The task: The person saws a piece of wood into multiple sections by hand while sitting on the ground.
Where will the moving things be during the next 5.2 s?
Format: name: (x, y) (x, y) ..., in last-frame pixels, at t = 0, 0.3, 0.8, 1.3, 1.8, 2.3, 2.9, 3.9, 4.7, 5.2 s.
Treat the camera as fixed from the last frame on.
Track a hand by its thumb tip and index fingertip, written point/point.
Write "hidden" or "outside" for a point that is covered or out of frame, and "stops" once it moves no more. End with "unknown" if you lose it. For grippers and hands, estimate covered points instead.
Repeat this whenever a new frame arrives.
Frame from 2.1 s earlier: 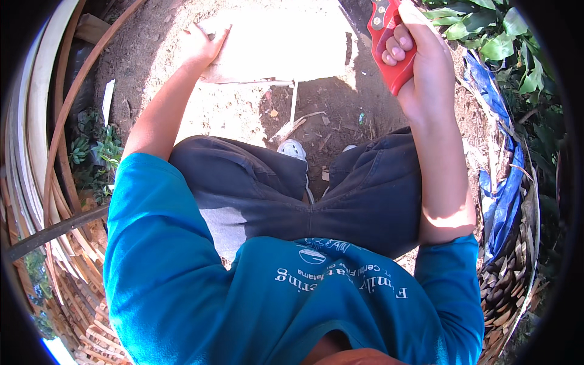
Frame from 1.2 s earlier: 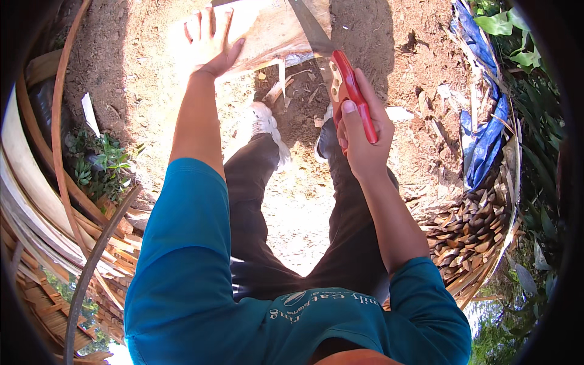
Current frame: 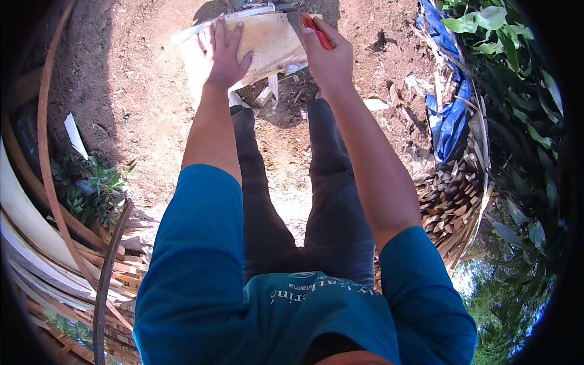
red-handled hand saw: (303, 23) (339, 63) (309, 26) (304, 31) (306, 35) (329, 52) (318, 37) (342, 69) (343, 73) (333, 66)
left hand: (252, 50)/(243, 23) (245, 53)/(236, 25) (250, 54)/(239, 24) (238, 75)/(228, 42) (270, 43)/(251, 28) (404, 222)/(390, 188) (407, 206)/(385, 179) (252, 54)/(247, 24) (249, 43)/(245, 23) (249, 43)/(246, 23)
right hand: (307, 32)/(313, 22) (355, 92)/(354, 74) (310, 40)/(316, 25) (300, 64)/(308, 40) (303, 67)/(309, 47) (333, 81)/(337, 57) (320, 60)/(324, 46) (351, 102)/(355, 79) (354, 108)/(356, 84) (341, 100)/(346, 80)

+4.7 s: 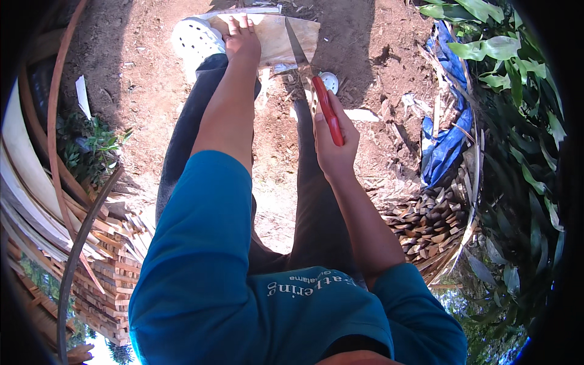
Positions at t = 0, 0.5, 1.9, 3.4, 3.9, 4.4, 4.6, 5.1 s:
red-handled hand saw: (312, 78) (304, 71) (298, 41) (301, 47) (292, 52) (309, 71) (304, 61) (300, 48)
left hand: (247, 40)/(247, 21) (247, 40)/(248, 20) (314, 35)/(298, 39) (315, 72)/(302, 65) (300, 72)/(288, 66) (324, 106)/(308, 93) (317, 88)/(303, 79) (315, 70)/(298, 63)
right hand: (315, 110)/(325, 89) (305, 103)/(318, 85) (295, 51)/(300, 33) (303, 72)/(309, 50) (295, 67)/(292, 52) (313, 103)/(317, 79) (306, 88)/(311, 66) (305, 71)/(304, 52)

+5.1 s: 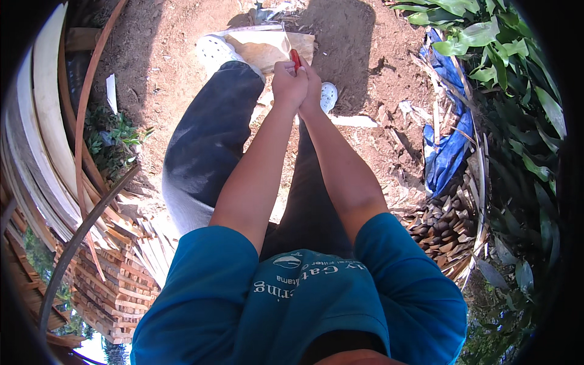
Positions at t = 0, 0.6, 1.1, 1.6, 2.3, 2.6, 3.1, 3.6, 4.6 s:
red-handled hand saw: (293, 53) (299, 67) (301, 61) (379, 151) (450, 225) (448, 207) (441, 163) (368, 42) (274, 134)
small wooden stool: (263, 47) (263, 47) (263, 47) (263, 47) (263, 47) (263, 47) (263, 47) (263, 47) (258, 61)
left hand: (304, 68)/(292, 65) (311, 87)/(297, 83) (313, 82)/(301, 77) (323, 194)/(316, 170) (249, 237)/(246, 235) (290, 240)/(290, 233) (253, 235)/(253, 227) (173, 139)/(168, 129) (241, 51)/(236, 21)
right hand: (297, 70)/(297, 56) (300, 87)/(304, 69) (304, 85)/(307, 68) (377, 174)/(386, 151) (440, 208)/(437, 207) (458, 205)/(454, 200) (459, 169)/(454, 166) (372, 64)/(376, 49) (269, 149)/(274, 143)

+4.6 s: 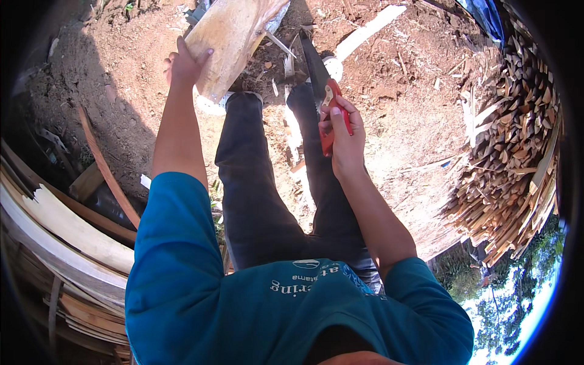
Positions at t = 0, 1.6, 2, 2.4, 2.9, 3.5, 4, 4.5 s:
red-handled hand saw: (325, 89) hidden hidden (281, 55) (272, 58) (275, 55) (262, 59) (278, 76)
small wooden stool: (233, 41) (208, 46) (202, 47) (225, 39) (215, 47) (216, 43) (203, 58) (210, 76)
left hand: (212, 52)/(178, 39) outside (204, 18)/outside (201, 55)/(206, 21) (190, 56)/(214, 48) (205, 35)/(227, 35) (203, 50)/(234, 53) (201, 67)/(220, 61)

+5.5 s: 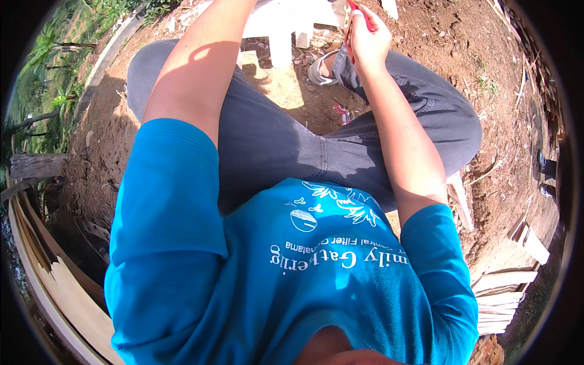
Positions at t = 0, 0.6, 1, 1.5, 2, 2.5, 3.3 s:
red-handled hand saw: (351, 9) (404, 13) (414, 14) outside outside outside outside
small wooden stool: (278, 23) (274, 8) (273, 2) (266, 10) (267, 8) (272, 12) (275, 3)
left hand: outside outside outside outside (206, 8)/(205, 2) outside outside
right hand: (355, 12)/(357, 5) (401, 3)/(405, 1) outside outside outside outside outside

